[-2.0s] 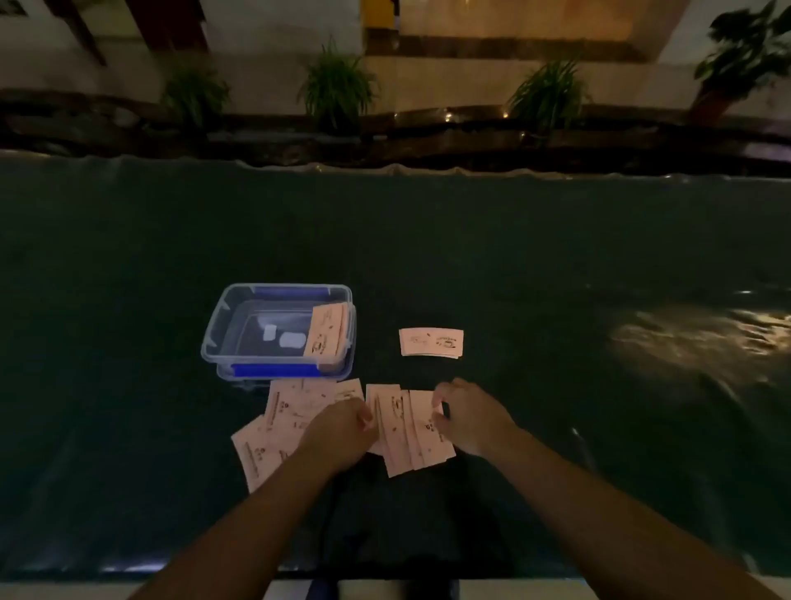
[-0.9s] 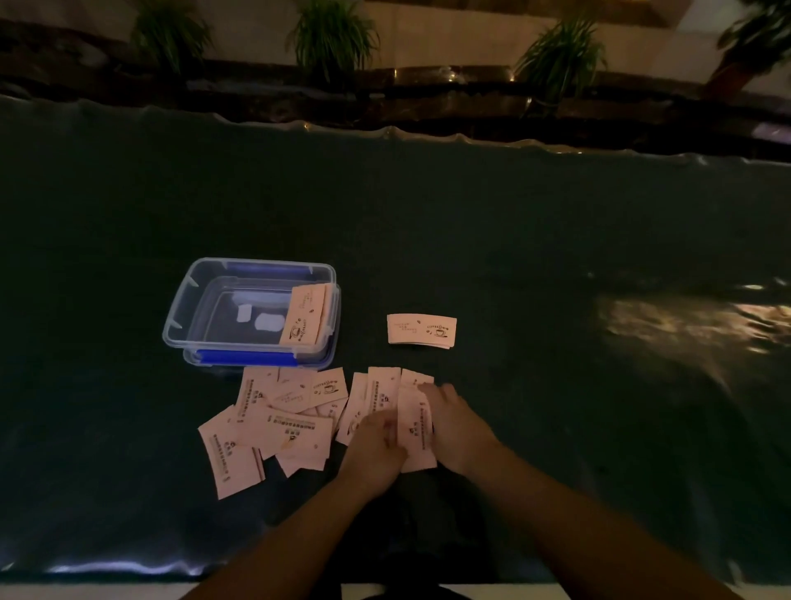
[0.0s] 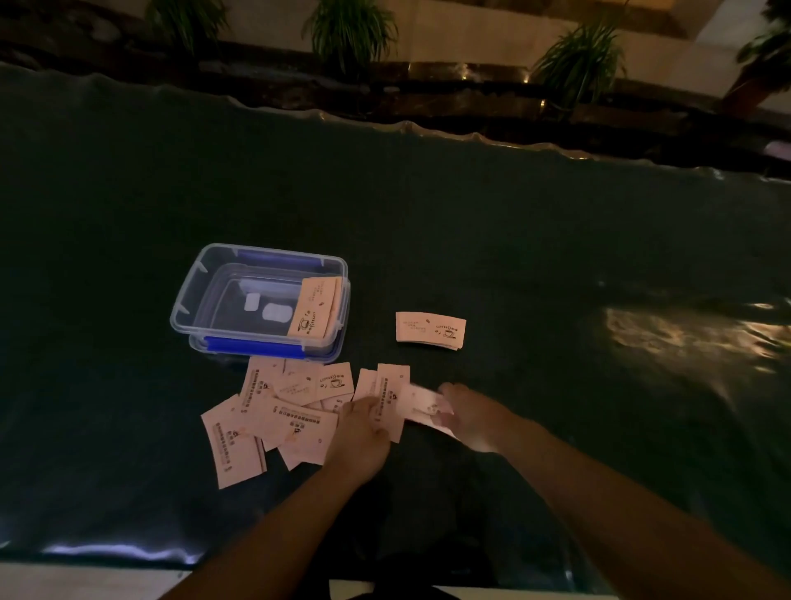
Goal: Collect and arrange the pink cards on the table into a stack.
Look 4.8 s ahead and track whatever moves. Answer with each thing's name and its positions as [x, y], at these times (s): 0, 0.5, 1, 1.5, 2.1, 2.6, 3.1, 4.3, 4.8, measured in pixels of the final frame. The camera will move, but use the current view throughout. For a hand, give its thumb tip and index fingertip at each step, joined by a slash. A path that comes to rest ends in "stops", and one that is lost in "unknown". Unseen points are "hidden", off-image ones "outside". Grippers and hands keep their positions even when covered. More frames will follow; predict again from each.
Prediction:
stack of pink cards: [402, 402] [404, 399] [400, 401] [404, 422] [378, 433] [381, 442] [388, 425] [357, 418] [387, 421]
loose pink cards: [279, 414] [279, 414] [279, 414] [279, 414] [283, 414] [278, 416] [288, 413] [260, 422] [269, 421]
left hand: [379, 427]/[376, 395] [376, 423]/[367, 394] [397, 422]/[399, 411] [359, 439]/[371, 407] [307, 451]/[297, 400] [360, 499]/[369, 441] [314, 412]/[295, 372] [341, 436]/[342, 422] [345, 434]/[355, 430]
right hand: [434, 420]/[434, 400] [409, 395]/[413, 393] [400, 409]/[410, 400] [401, 423]/[416, 411] [380, 435]/[386, 420] [382, 447]/[380, 432] [391, 426]/[390, 409] [361, 417]/[364, 408] [398, 425]/[388, 411]

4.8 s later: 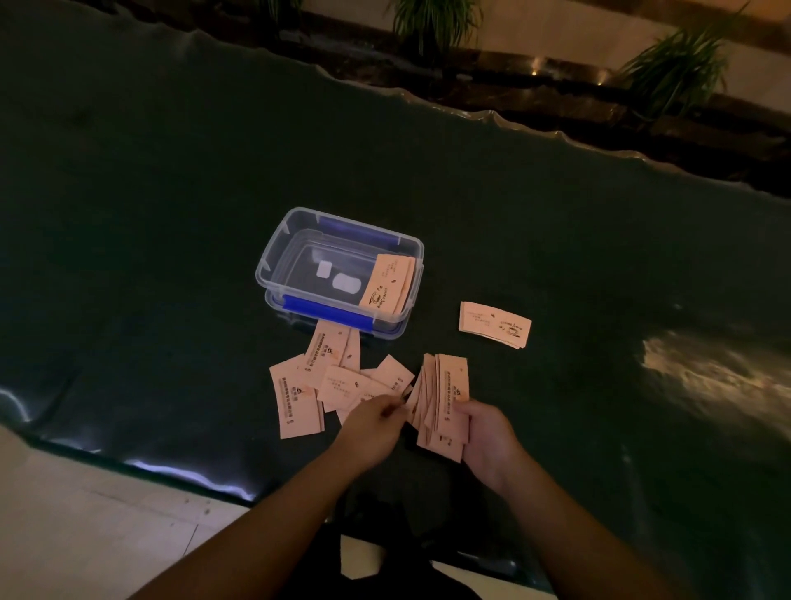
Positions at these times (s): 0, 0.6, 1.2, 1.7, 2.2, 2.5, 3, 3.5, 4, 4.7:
stack of pink cards: [444, 405] [437, 401] [375, 384] [409, 393] [403, 380] [409, 382] [411, 384] [360, 385] [321, 397] [281, 400]
loose pink cards: [336, 384] [337, 386] [310, 381] [323, 376] [333, 377] [334, 378] [320, 387] [289, 388] [368, 393] [368, 393]
left hand: [404, 409]/[413, 407] [381, 414]/[373, 414] [348, 398]/[345, 395] [342, 375]/[343, 379] [345, 354]/[331, 355] [360, 376]/[357, 381] [353, 398]/[334, 385] [301, 390]/[312, 390] [296, 373]/[300, 385] [272, 387]/[279, 391]
right hand: [455, 410]/[444, 395] [442, 404]/[435, 389] [378, 384]/[377, 365] [407, 391]/[404, 376] [404, 378]/[406, 358] [407, 381]/[405, 361] [410, 381]/[411, 362] [358, 382]/[356, 368] [321, 385]/[325, 374] [271, 395]/[280, 369]

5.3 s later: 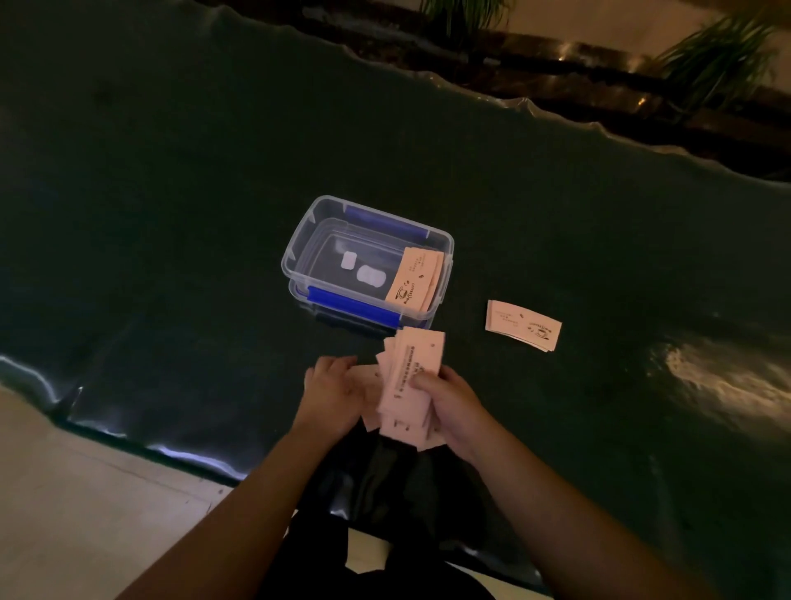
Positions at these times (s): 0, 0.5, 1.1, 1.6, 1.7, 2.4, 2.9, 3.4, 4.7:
stack of pink cards: [412, 384] [425, 382] [427, 370] [458, 387] [470, 391] [504, 403] [520, 416] [512, 414] [455, 403]
loose pink cards: [368, 393] [373, 394] [362, 397] [392, 380] [393, 382] [443, 399] [469, 401] [463, 393] hidden
left hand: [373, 392]/[359, 366] [371, 424]/[359, 375] [352, 390]/[381, 357] [392, 409]/[374, 357] [390, 410]/[372, 362] [440, 394]/[422, 384] [472, 394]/[470, 384] [469, 416]/[450, 375] [454, 401]/[427, 384]
right hand: [411, 384]/[415, 365] [422, 382]/[428, 359] [423, 370]/[431, 345] [458, 387]/[466, 361] [467, 389]/[475, 365] [505, 402]/[508, 380] [521, 415]/[520, 393] [516, 411]/[515, 394] [448, 395]/[453, 383]

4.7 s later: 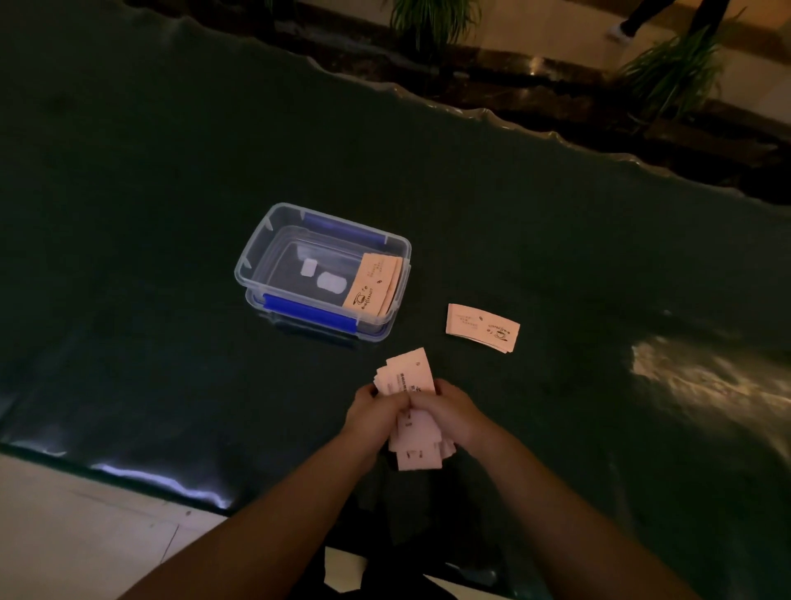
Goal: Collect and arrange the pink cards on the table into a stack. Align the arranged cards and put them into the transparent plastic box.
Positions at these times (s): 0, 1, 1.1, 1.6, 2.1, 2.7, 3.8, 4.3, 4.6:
stack of pink cards: [413, 407] [496, 324] [496, 324] [489, 314] [490, 320] [476, 355] [451, 355] stops
left hand: [411, 404]/[387, 389] [501, 324]/[494, 314] [500, 323]/[487, 314] [477, 307]/[452, 318] [485, 309]/[470, 316] [479, 352]/[469, 311] [460, 406]/[444, 310] [464, 402]/[452, 324] [455, 394]/[455, 332]
right hand: [404, 399]/[413, 387] [513, 337]/[530, 336] [513, 335]/[530, 331] [500, 309]/[518, 306] [501, 317]/[510, 321] [470, 386]/[468, 346] [440, 402]/[468, 322] [433, 394]/[475, 313] [439, 393]/[479, 316]

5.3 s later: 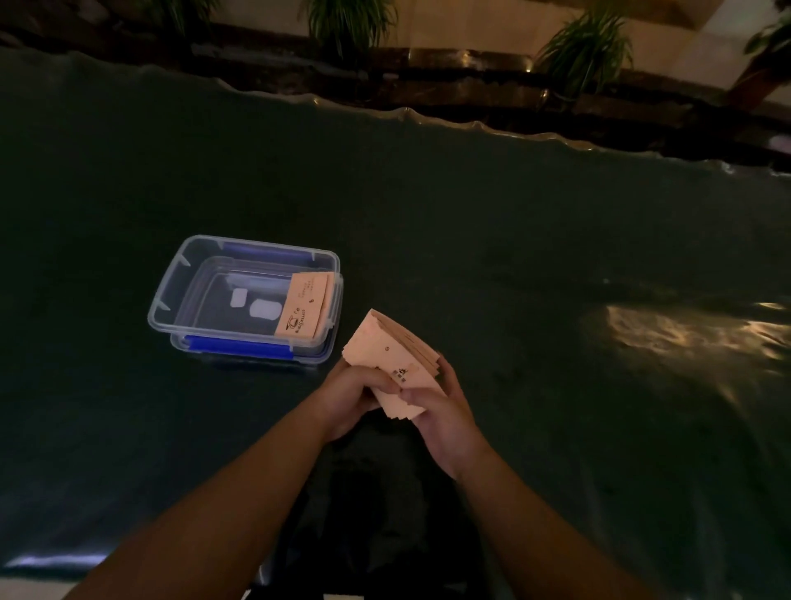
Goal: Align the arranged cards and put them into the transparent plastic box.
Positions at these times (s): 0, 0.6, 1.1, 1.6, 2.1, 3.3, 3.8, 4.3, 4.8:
stack of pink cards: [394, 362] [406, 375] [404, 388] [403, 386] [402, 384] [295, 306] [230, 261] [242, 285] [254, 293]
left hand: [396, 393]/[401, 353] [390, 413]/[381, 351] [392, 419]/[374, 356] [388, 419]/[372, 354] [388, 417]/[372, 352] [294, 321]/[293, 297] [226, 259]/[236, 256] [245, 274]/[251, 284] [255, 274]/[260, 290]
right hand: [397, 404]/[416, 355] [415, 417]/[446, 347] [411, 419]/[439, 368] [410, 423]/[449, 339] [412, 420]/[433, 352] [278, 343]/[300, 324] [220, 275]/[242, 262] [230, 285]/[262, 286] [246, 289]/[267, 298]

